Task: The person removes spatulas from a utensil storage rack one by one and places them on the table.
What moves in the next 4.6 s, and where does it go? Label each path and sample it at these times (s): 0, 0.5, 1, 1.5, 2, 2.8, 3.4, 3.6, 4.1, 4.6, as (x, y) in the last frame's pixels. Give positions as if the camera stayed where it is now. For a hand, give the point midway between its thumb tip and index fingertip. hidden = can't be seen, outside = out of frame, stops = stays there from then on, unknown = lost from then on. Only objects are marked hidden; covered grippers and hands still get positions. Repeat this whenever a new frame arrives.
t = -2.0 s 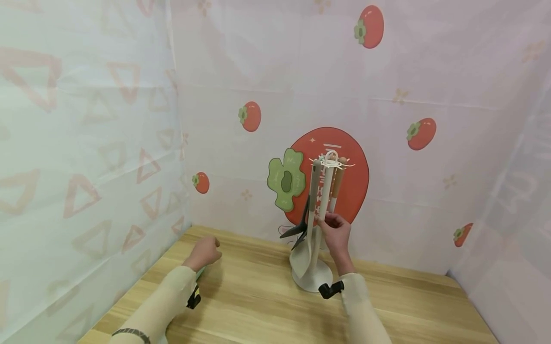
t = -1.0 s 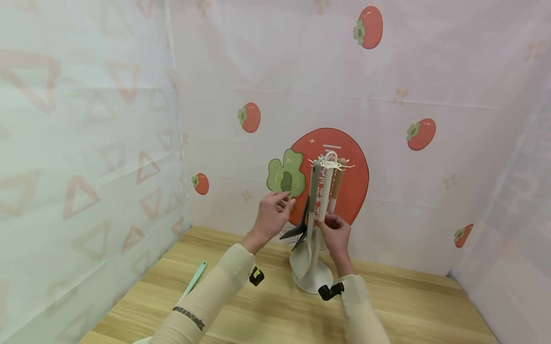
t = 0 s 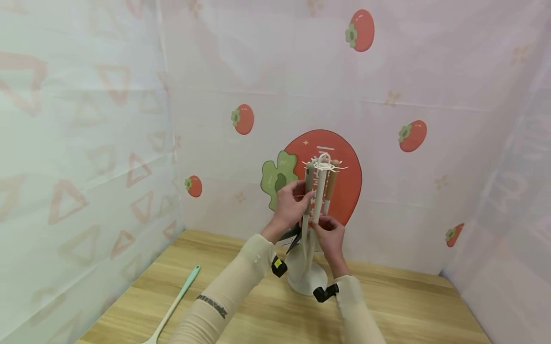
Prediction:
white spatula with grey handle: (305, 229) (303, 230) (300, 231) (300, 231) (301, 231) (301, 229) (297, 229) (295, 231) (286, 235) (279, 242)
left hand: (308, 188) (308, 187) (308, 188) (307, 186) (307, 184) (306, 182) (303, 182) (301, 183) (295, 184) (289, 192)

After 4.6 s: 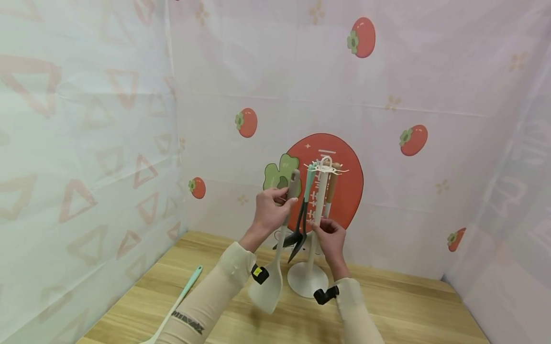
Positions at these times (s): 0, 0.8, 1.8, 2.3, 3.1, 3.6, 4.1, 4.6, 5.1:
white spatula with grey handle: (281, 244) (260, 252) (244, 269) (235, 275) (225, 286) (220, 290) (213, 290) stops
left hand: (291, 194) (272, 201) (261, 220) (253, 228) (242, 242) (237, 248) (231, 253) (231, 254) (230, 258)

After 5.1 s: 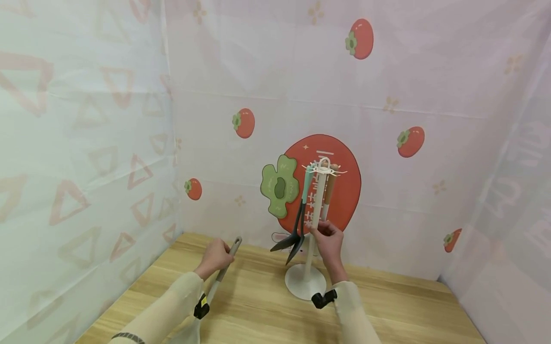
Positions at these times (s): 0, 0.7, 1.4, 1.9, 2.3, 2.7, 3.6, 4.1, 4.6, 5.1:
left hand: (227, 260) (218, 263) (217, 264) (221, 274) (222, 276) (222, 275) (223, 276) (223, 271) (263, 219) (288, 192)

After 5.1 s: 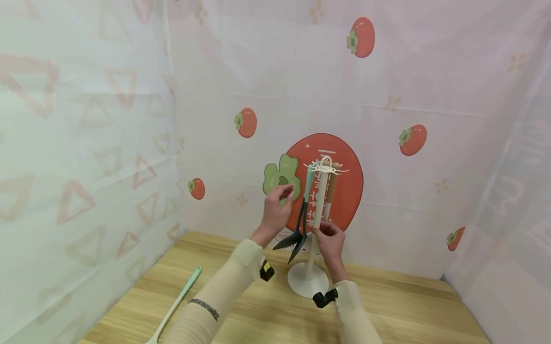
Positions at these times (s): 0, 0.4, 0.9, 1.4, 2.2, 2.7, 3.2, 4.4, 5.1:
black spatula with mint handle: (301, 217) (303, 218) (304, 219) (303, 221) (300, 224) (298, 224) (295, 223) (293, 230) (290, 231)
left hand: (290, 191) (305, 187) (306, 189) (307, 191) (305, 191) (303, 189) (301, 188) (298, 192) (295, 194)

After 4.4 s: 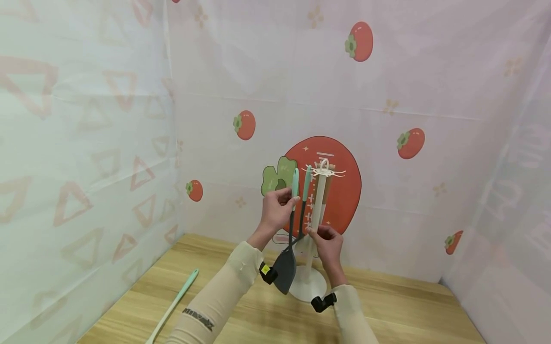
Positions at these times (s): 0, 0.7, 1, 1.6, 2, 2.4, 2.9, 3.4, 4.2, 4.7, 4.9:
black spatula with mint handle: (291, 232) (288, 234) (284, 237) (278, 242) (274, 249) (267, 259) (260, 266) (253, 276) (244, 289) (241, 296) (241, 297)
left hand: (296, 195) (293, 197) (289, 199) (282, 204) (277, 211) (274, 221) (268, 228) (262, 239) (255, 254) (252, 262) (250, 265)

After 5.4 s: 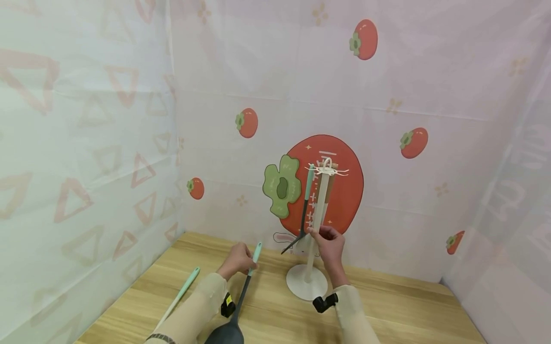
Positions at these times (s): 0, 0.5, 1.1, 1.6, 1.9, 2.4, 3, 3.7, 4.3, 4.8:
black spatula with mint handle: (242, 298) (240, 299) (240, 300) (239, 302) (238, 304) (239, 304) (241, 306) (241, 324) stops
left hand: (250, 268) (247, 273) (243, 277) (244, 281) (243, 282) (243, 284) (244, 279) (252, 264) (281, 247) (307, 223)

